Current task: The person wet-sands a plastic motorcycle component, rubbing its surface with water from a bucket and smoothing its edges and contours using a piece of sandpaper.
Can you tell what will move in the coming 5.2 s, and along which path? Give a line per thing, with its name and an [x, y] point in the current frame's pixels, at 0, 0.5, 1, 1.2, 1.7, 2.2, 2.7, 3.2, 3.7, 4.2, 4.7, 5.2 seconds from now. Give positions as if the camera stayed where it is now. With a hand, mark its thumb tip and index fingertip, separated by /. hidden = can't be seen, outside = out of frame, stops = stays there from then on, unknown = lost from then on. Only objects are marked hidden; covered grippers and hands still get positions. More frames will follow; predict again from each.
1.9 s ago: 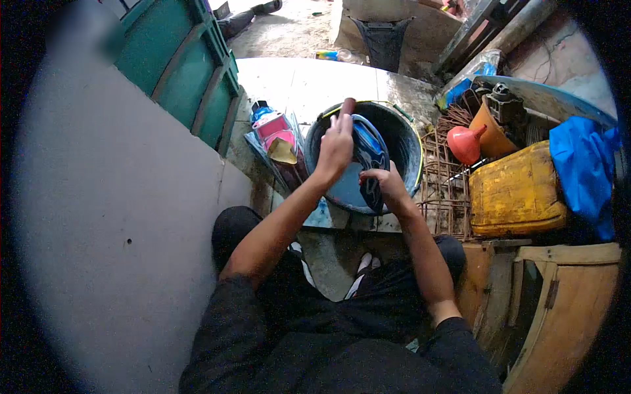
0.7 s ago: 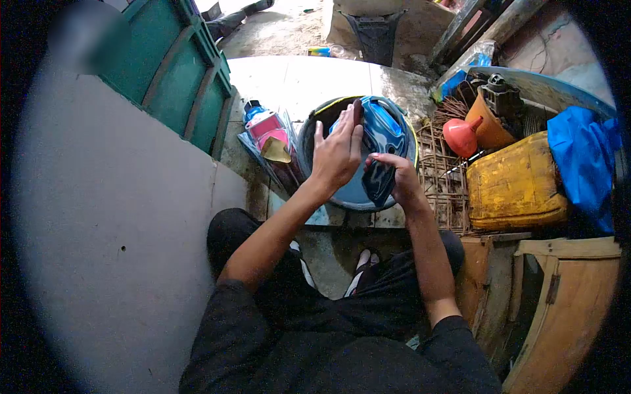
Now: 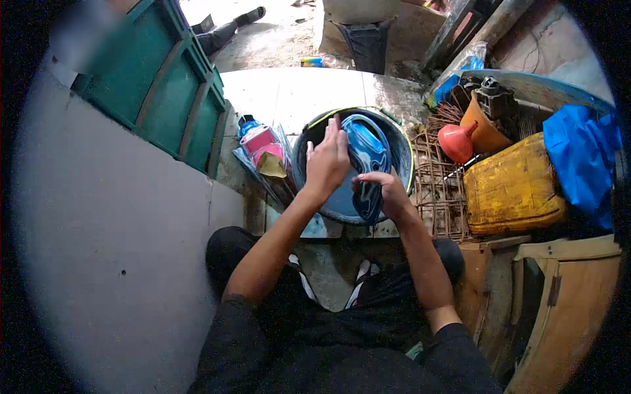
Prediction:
blue plastic motorcycle part: [369, 164] [363, 166] [348, 155] [349, 156] [335, 153] [343, 149] [357, 163] stops
folded brown sandpaper: [337, 123] [340, 129] hidden hidden hidden hidden hidden [345, 135] [348, 142] [351, 139] [347, 138] [346, 137]
left hand: [346, 138]/[338, 120] [343, 139]/[343, 134] [325, 128]/[348, 148] [328, 129]/[349, 137] [321, 127]/[325, 121] [328, 131]/[332, 120] [345, 142]/[343, 124] [345, 139]/[342, 127] [353, 143]/[348, 125] [348, 140]/[350, 128] [347, 141]/[347, 132] [345, 140]/[345, 129]
right hand: [366, 174]/[355, 176] [356, 182]/[348, 168] [343, 183]/[341, 158] [343, 182]/[341, 155] [341, 182]/[346, 144] [339, 175]/[342, 142] [346, 179]/[344, 175] [348, 178]/[347, 175] [349, 178]/[345, 175] [351, 176]/[348, 180] stops

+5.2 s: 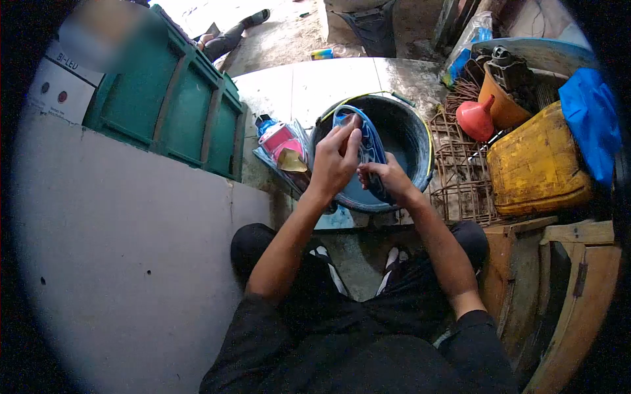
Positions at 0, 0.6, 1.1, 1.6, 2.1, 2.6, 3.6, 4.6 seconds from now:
blue plastic motorcycle part: [372, 152] [365, 149] [361, 143] [355, 146] [358, 148] [354, 145] [356, 146] [351, 148]
folded brown sandpaper: [351, 126] [338, 122] [337, 118] [328, 123] [343, 127] [332, 124] [340, 133] [330, 132]
left hand: [350, 130]/[350, 119] [343, 127]/[345, 117] [344, 119]/[340, 114] [336, 121]/[336, 117] [341, 125]/[342, 122] [336, 121]/[338, 127] [339, 121]/[341, 134] [338, 124]/[337, 129]
right hand: [359, 166]/[358, 170] [359, 165]/[359, 170] [359, 166]/[360, 167] [356, 167]/[357, 169] [355, 170]/[358, 171] [359, 171]/[349, 160] [357, 170]/[356, 169] [359, 174]/[350, 162]

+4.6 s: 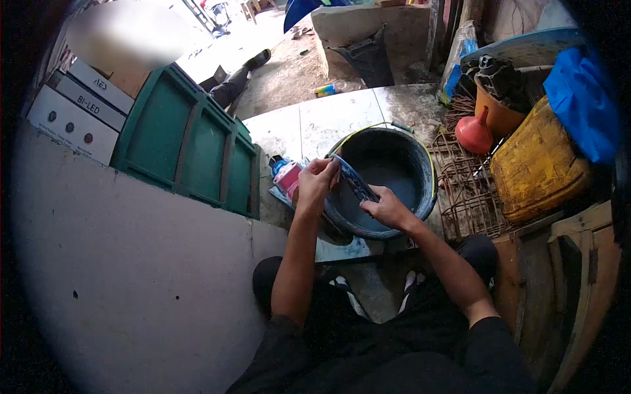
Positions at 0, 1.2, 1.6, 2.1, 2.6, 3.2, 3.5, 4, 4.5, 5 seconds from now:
blue plastic motorcycle part: [356, 181] [364, 182] [358, 182] [367, 180] [368, 170] [356, 182] [358, 184] [361, 187] [361, 180] [361, 185]
folded brown sandpaper: [335, 168] [347, 165] [336, 169] [351, 163] [335, 164] [330, 160] [333, 161] [343, 167] [335, 159] [347, 160]
left hand: [341, 161]/[341, 165] [344, 160]/[339, 163] [344, 161]/[338, 166] [347, 160]/[342, 163] [337, 158]/[336, 159] [331, 150]/[329, 148] [334, 153]/[334, 152] [340, 160]/[339, 159] [336, 154]/[334, 154] [344, 156]/[342, 159]
right hand: [365, 204]/[356, 194] [360, 201]/[363, 203] [360, 203]/[363, 205] [361, 201]/[364, 204] [367, 189]/[367, 190] [362, 205]/[366, 206] [362, 206]/[367, 207] [362, 206]/[366, 206] [368, 200]/[364, 187] [363, 205]/[368, 205]

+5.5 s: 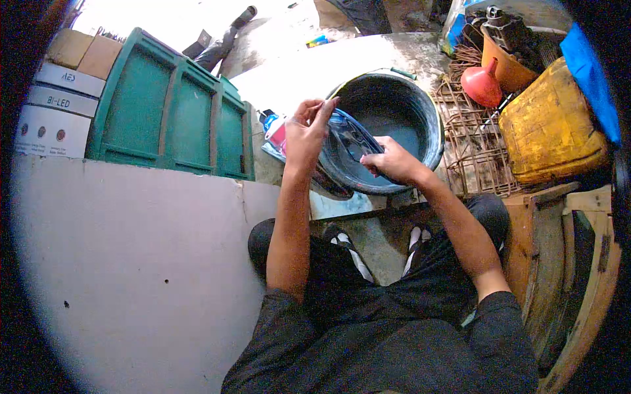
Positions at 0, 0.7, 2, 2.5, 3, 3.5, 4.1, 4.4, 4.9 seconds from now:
folded brown sandpaper: [332, 105] [344, 110] [327, 109] [341, 109] [344, 113] [330, 109] [349, 111] [328, 106] [331, 104]
left hand: [336, 105]/[335, 106] [335, 105]/[333, 107] [334, 102]/[333, 120] [342, 105]/[340, 123] [339, 106]/[336, 126] [338, 104]/[335, 123] [341, 105]/[338, 123] [333, 98]/[333, 117] [341, 106]/[338, 127]

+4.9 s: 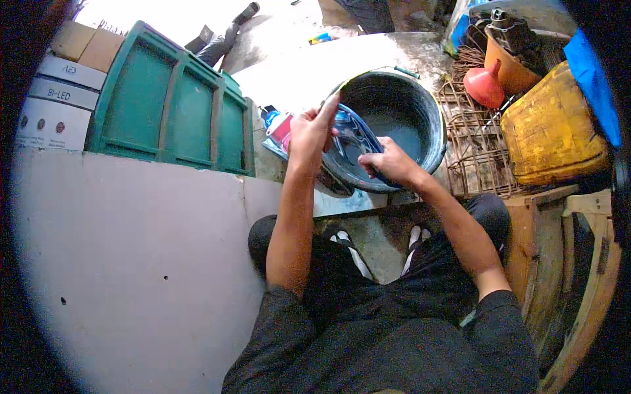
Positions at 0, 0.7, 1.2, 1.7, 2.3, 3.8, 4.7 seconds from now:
left hand: [346, 103]/[342, 123] [331, 97]/[332, 116] [329, 94]/[333, 110] [339, 98]/[339, 117] stops

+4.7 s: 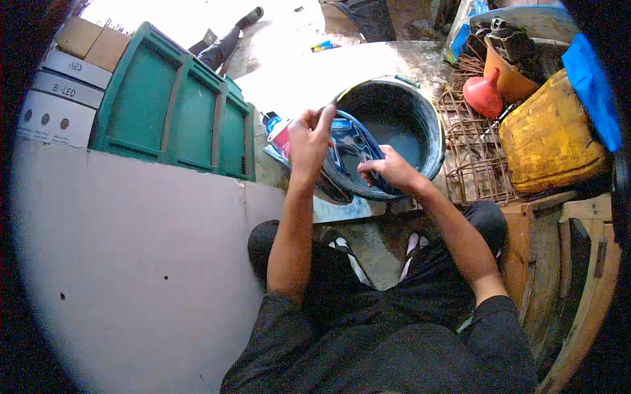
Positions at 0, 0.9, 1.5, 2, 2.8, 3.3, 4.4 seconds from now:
blue plastic motorcycle part: [357, 145] [357, 142] [367, 143] [367, 143] [364, 139] [370, 142] [383, 137]
folded brown sandpaper: [332, 108] [329, 106] [357, 118] [356, 117] [338, 109] [355, 112] [312, 106]
left hand: [340, 110]/[339, 122] [338, 109]/[339, 120] [350, 111]/[347, 125] [347, 111]/[345, 126] [341, 106]/[342, 120] [350, 107]/[351, 122] [314, 101]/[318, 118]
right hand: [358, 167]/[363, 171] [359, 164]/[364, 168] [360, 164]/[366, 167] [361, 165]/[367, 167] [365, 161]/[368, 165] [366, 165]/[368, 167] [359, 162]/[373, 139]

